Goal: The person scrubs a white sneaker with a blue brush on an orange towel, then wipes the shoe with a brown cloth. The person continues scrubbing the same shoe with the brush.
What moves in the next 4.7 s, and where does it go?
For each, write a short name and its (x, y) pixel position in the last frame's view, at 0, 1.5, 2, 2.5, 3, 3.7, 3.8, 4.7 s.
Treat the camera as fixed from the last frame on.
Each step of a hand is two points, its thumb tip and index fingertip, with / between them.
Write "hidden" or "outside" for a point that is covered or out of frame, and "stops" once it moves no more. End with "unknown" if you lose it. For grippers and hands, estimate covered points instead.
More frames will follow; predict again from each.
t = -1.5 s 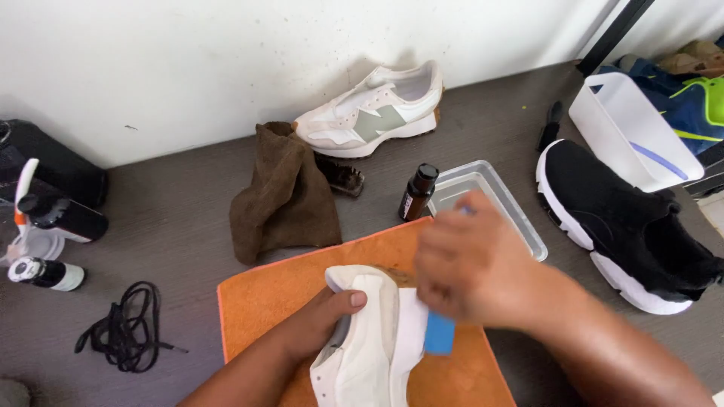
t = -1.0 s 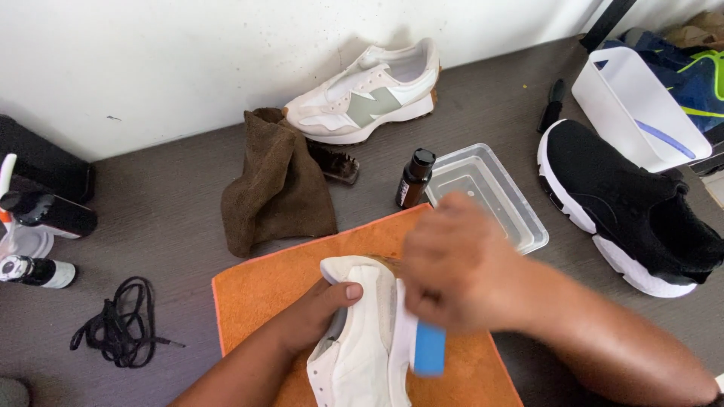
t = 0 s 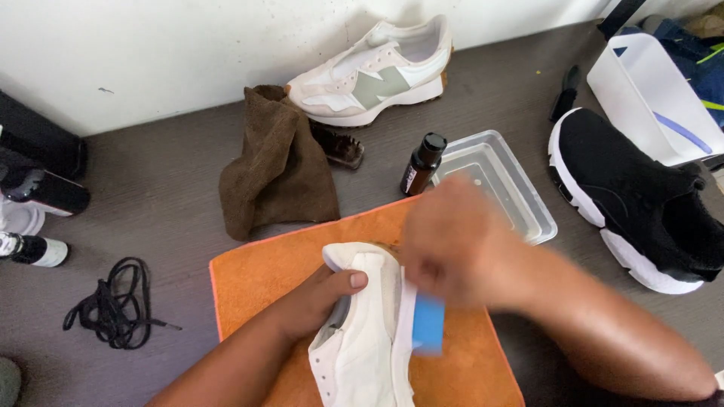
blue scrub brush: (429, 317) (420, 369) (422, 360) (416, 295) (418, 256) (404, 342) (411, 273) (409, 286)
right hand: (401, 246)/(424, 264) (374, 299)/(404, 310) (376, 293)/(406, 303) (408, 212)/(430, 239) (428, 191)/(448, 207) (376, 268)/(397, 284) (411, 203)/(429, 223) (409, 208)/(431, 232)

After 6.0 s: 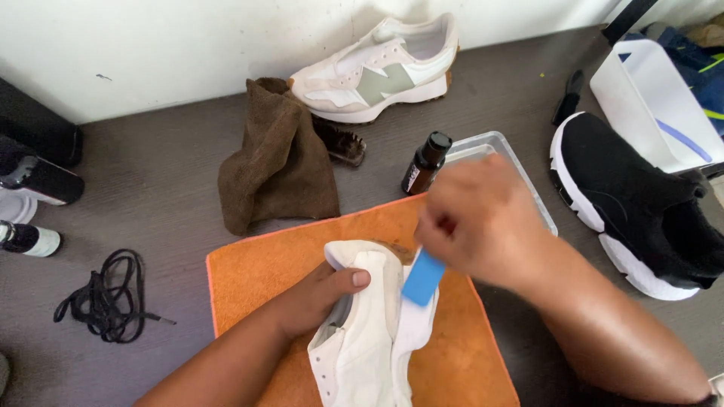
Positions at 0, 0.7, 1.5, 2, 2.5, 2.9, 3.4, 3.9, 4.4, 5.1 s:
blue scrub brush: (424, 275) (417, 377) (413, 349) (415, 375) (419, 377) (414, 370) (414, 379) (416, 371) (413, 329) (403, 354)
white unlaced sneaker: (366, 335) (359, 335) (357, 334) (355, 334) (356, 336) (356, 334) stops
right hand: (430, 204)/(449, 227) (375, 305)/(405, 317) (385, 274)/(406, 287) (373, 299)/(402, 311) (373, 304)/(405, 316) (377, 294)/(405, 305) (371, 309)/(402, 318) (371, 310)/(401, 311) (386, 254)/(415, 270) (372, 282)/(399, 298)

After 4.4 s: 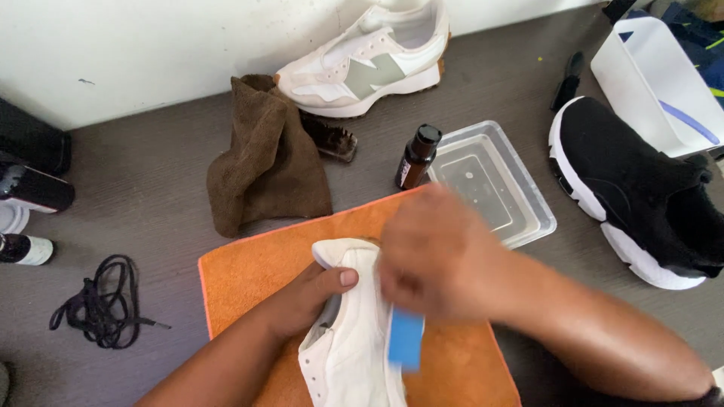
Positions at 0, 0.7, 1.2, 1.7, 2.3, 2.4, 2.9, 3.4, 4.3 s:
blue scrub brush: (406, 333) (396, 359) (395, 379) (400, 381) (411, 325) (418, 279) (416, 299) (410, 314) (402, 318)
right hand: (377, 256)/(408, 271) (362, 285)/(391, 301) (357, 308)/(384, 318) (359, 304)/(390, 321) (389, 246)/(410, 267) (422, 199)/(444, 223) (407, 215)/(433, 241) (400, 226)/(432, 255) (394, 234)/(416, 258)

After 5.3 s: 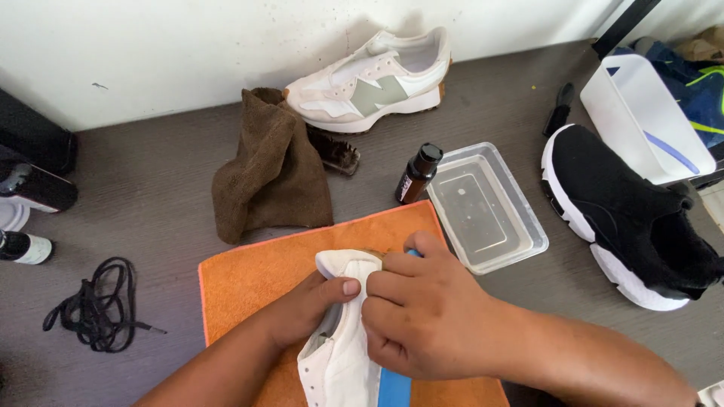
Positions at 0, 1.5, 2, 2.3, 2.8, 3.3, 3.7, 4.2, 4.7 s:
blue scrub brush: (395, 386) (407, 317) (407, 318) (404, 336) (409, 311) (409, 320) (410, 316) (407, 319) (402, 331)
right hand: (370, 306)/(395, 322) (400, 233)/(429, 260) (402, 234)/(429, 259) (390, 258)/(416, 276) (403, 229)/(433, 253) (398, 238)/(428, 261) (397, 235)/(430, 256) (397, 240)/(425, 262) (397, 248)/(420, 271)

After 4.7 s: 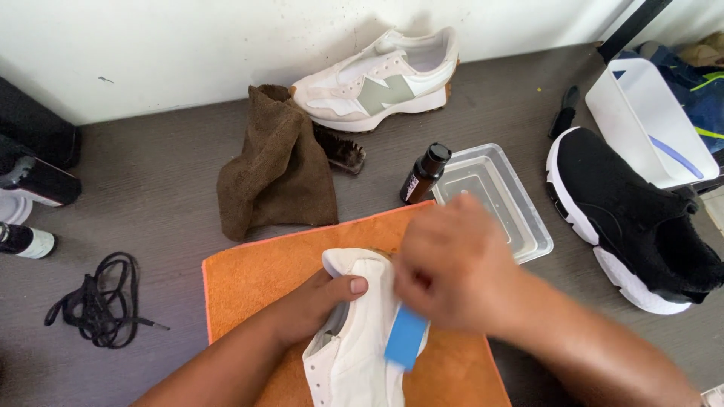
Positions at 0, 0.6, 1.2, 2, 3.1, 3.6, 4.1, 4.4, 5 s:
blue scrub brush: (406, 333) (399, 373) (412, 307) (408, 319) (400, 386) (406, 367) (414, 297) (412, 377) (428, 291)
right hand: (403, 250)/(425, 274) (372, 291)/(402, 303) (406, 228)/(441, 251) (398, 240)/(428, 264) (365, 312)/(396, 322) (377, 289)/(407, 304) (414, 220)/(435, 245) (374, 297)/(404, 309) (421, 212)/(446, 240)

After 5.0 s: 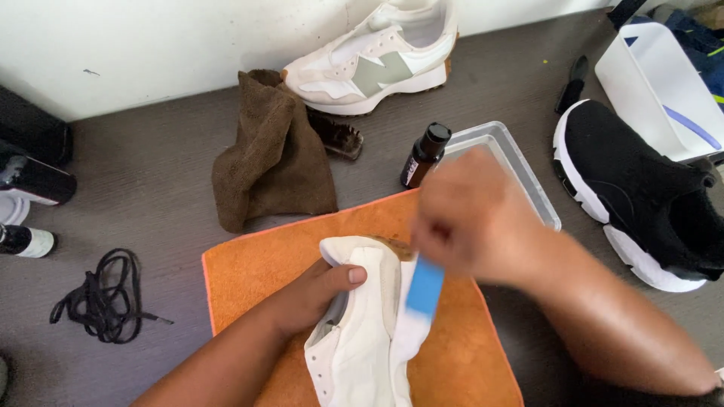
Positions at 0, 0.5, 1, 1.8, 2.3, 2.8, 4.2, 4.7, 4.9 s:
blue scrub brush: (425, 284) (429, 269) (424, 287) (442, 288) (444, 288) (435, 301) (415, 299) (410, 362) (420, 280)
right hand: (416, 202)/(443, 230) (435, 189)/(457, 216) (422, 203)/(449, 232) (438, 209)/(464, 227) (442, 213)/(471, 226) (423, 216)/(455, 241) (409, 225)/(432, 246) (377, 282)/(408, 296) (421, 201)/(444, 227)

